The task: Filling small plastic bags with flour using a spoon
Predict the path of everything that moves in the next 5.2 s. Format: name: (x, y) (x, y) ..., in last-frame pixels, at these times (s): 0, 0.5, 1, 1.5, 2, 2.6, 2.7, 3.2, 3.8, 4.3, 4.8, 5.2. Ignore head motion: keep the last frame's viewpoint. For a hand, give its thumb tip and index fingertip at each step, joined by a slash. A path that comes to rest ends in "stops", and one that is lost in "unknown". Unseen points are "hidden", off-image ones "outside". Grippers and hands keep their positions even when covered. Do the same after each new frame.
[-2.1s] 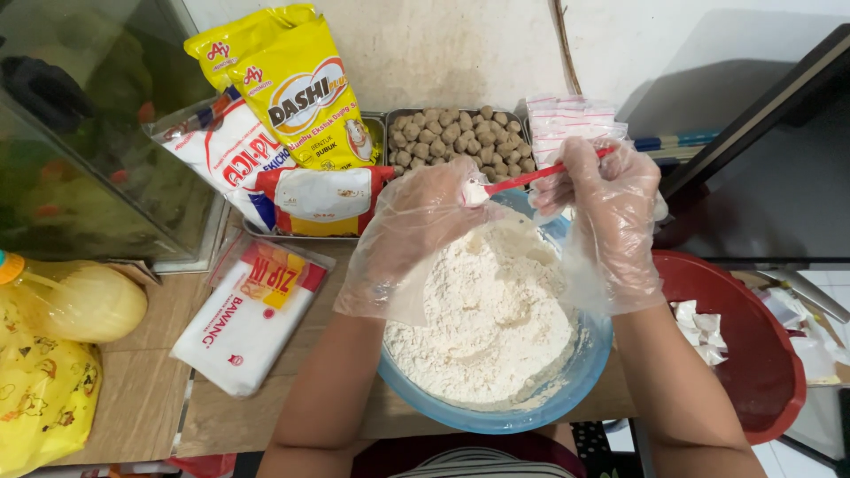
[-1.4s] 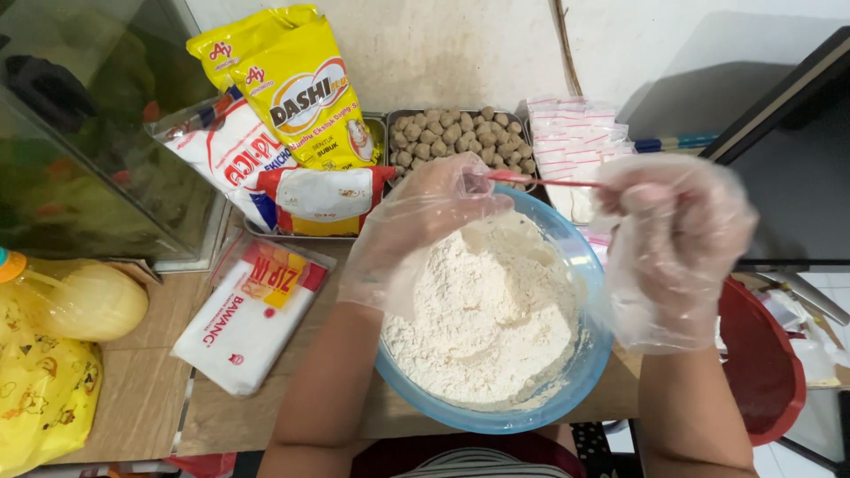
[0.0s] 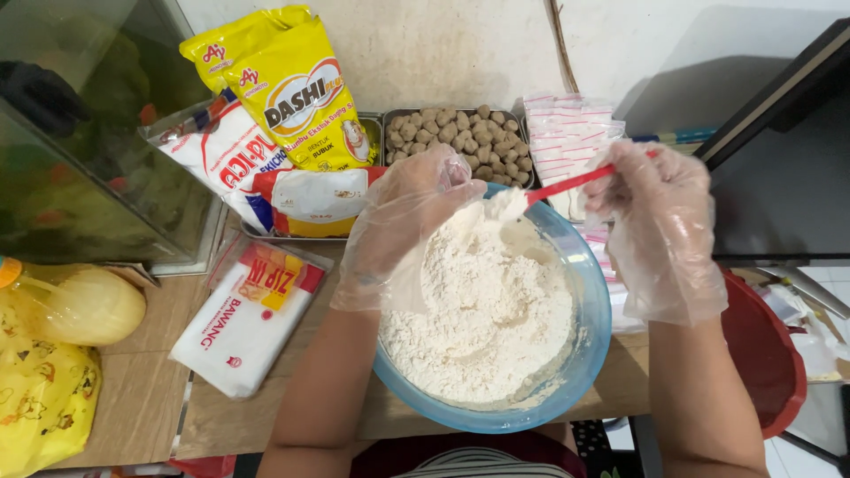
red plastic spoon: (568, 183) (546, 155) (495, 189) (557, 183) (509, 209) (583, 159) (576, 148) (532, 152) (620, 153) (520, 192) (529, 204) (559, 175)
left hand: (484, 184)/(462, 194) (499, 195)/(454, 201) (499, 198)/(472, 191) (490, 162)/(460, 169) (492, 173)/(462, 172) (491, 185)/(463, 195) (493, 187)/(466, 196) (511, 197)/(452, 200) (491, 175)/(465, 169) (498, 167)/(465, 160) (500, 176)/(457, 162) (495, 185)/(462, 194)
right hand: (614, 146)/(601, 166) (588, 112)/(596, 156) (534, 188)/(519, 184) (590, 153)/(575, 172) (524, 182)/(519, 204) (632, 115)/(623, 136) (625, 102)/(617, 132) (562, 108)/(552, 158) (687, 121)/(663, 137) (535, 171)/(528, 175) (548, 170)/(544, 191) (592, 125)/(589, 154)

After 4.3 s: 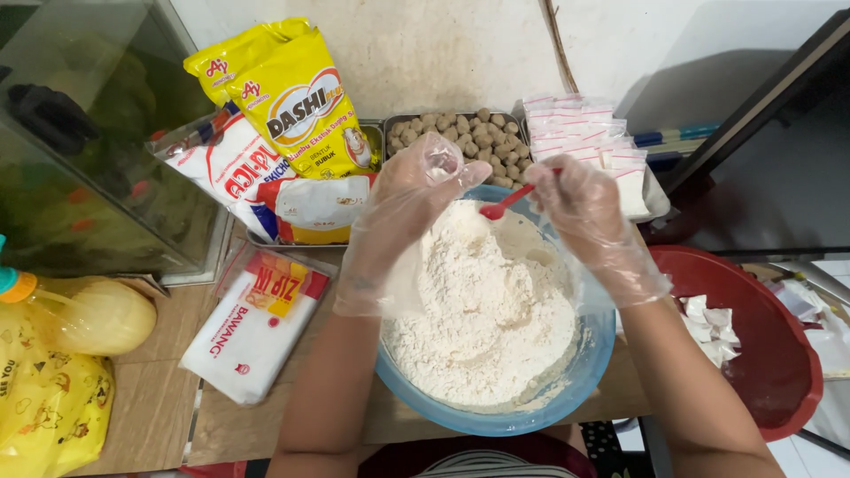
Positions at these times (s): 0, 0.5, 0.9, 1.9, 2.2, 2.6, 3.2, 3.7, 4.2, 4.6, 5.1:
red plastic spoon: (519, 194) (528, 205) (555, 177) (516, 170) (641, 134) (525, 189) (549, 188) (532, 137) (515, 159) (509, 173) (512, 195)
small clear zip bag: (442, 170) (441, 173) (451, 182) (459, 182) (448, 187) (446, 177) (443, 177) (460, 183) (460, 190) (465, 194) (477, 210)
left hand: (493, 171)/(462, 164) (495, 180)/(454, 167) (491, 189)/(459, 198) (499, 197)/(450, 197) (484, 176)/(455, 141) (505, 179)/(480, 170) (484, 182)/(449, 179) (498, 196)/(471, 195) (502, 202)/(466, 180) (506, 210)/(477, 199) (508, 238)/(495, 215)
right hand: (533, 172)/(527, 177) (547, 171)/(543, 192) (586, 126)/(584, 155) (556, 164)/(559, 198) (721, 85)/(693, 115) (545, 165)/(537, 170) (589, 147)/(580, 168) (576, 88)/(561, 131) (560, 140)/(548, 150) (551, 145)/(543, 157) (542, 174)/(549, 190)

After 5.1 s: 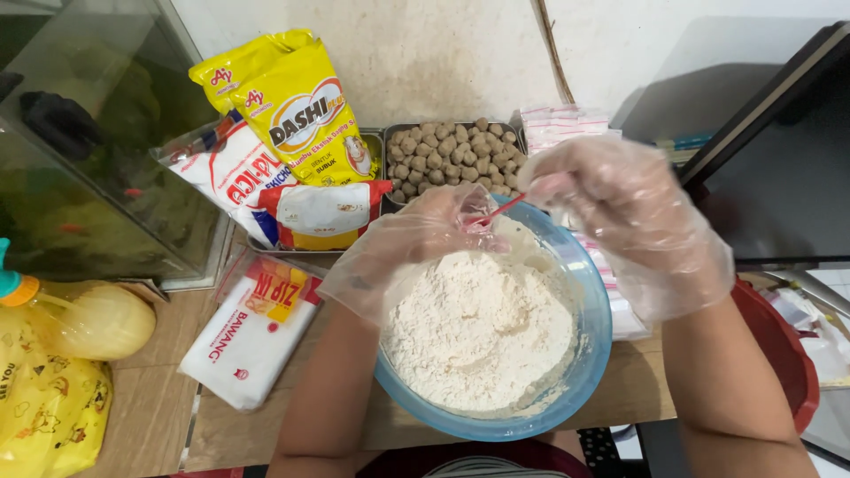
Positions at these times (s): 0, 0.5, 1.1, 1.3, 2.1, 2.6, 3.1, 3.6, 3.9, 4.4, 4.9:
red plastic spoon: (510, 203) (522, 189) (527, 252) (533, 245) stops
small clear zip bag: (475, 218) (472, 214) (468, 203) (471, 210) (493, 248) (505, 245) (503, 251) (495, 253) (506, 266) (489, 263) (490, 263)
left hand: (506, 245)/(493, 223) (503, 237)/(495, 213) (507, 224)/(483, 184) (514, 235)/(483, 189) (468, 245)/(464, 231) (457, 221)/(459, 233) (485, 215)/(499, 204) (484, 214)/(497, 218) (500, 230)/(504, 207) (487, 225)/(487, 218) (473, 218)/(487, 216)
right hand: (539, 182)/(546, 199) (587, 166)/(571, 176) (540, 241)/(535, 239) (537, 213)/(530, 208) (520, 208)/(515, 206) (530, 208)/(526, 207) (523, 207)/(521, 216) (529, 212)/(512, 205) (517, 228)/(519, 229) (520, 233)/(518, 237) (517, 231)/(512, 232)

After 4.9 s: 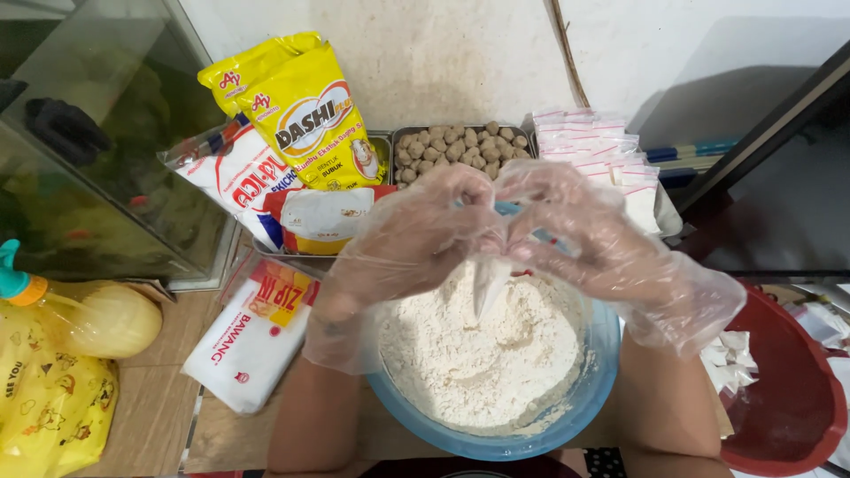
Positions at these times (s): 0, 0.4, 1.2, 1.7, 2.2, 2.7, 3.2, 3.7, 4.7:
small clear zip bag: (490, 280) (499, 282) (483, 265) (489, 276) (512, 278) (502, 276) (505, 281) (501, 283) (499, 274)
left hand: (474, 233)/(488, 232) (506, 258)/(503, 244) (467, 224)/(480, 221) (476, 232)/(479, 225) (498, 248)/(506, 238) (494, 242)/(498, 243) (503, 248)/(501, 241) (496, 250)/(493, 241) (496, 255)/(487, 243)

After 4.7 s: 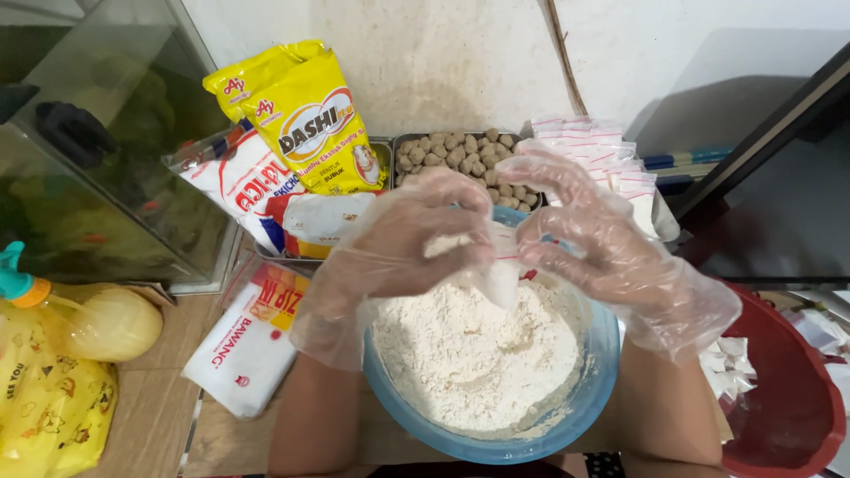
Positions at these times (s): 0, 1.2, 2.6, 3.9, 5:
small clear zip bag: (499, 275) (479, 239) (500, 233) (508, 225) (505, 223)
left hand: (497, 256)/(488, 244) (463, 214)/(466, 217) (499, 206)/(505, 203) (491, 195)/(491, 208) (492, 192)/(495, 203)
right hand: (521, 257)/(517, 257) (541, 224)/(532, 195) (527, 217)/(532, 195) (532, 204)/(549, 193) (534, 199)/(556, 199)

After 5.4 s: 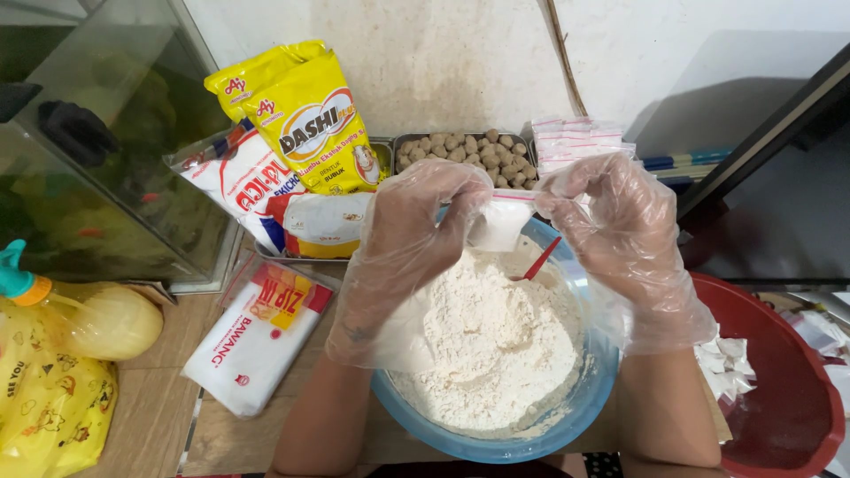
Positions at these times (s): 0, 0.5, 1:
right hand: (541, 200)/(565, 192) (512, 200)/(517, 206) (531, 192)/(541, 202)

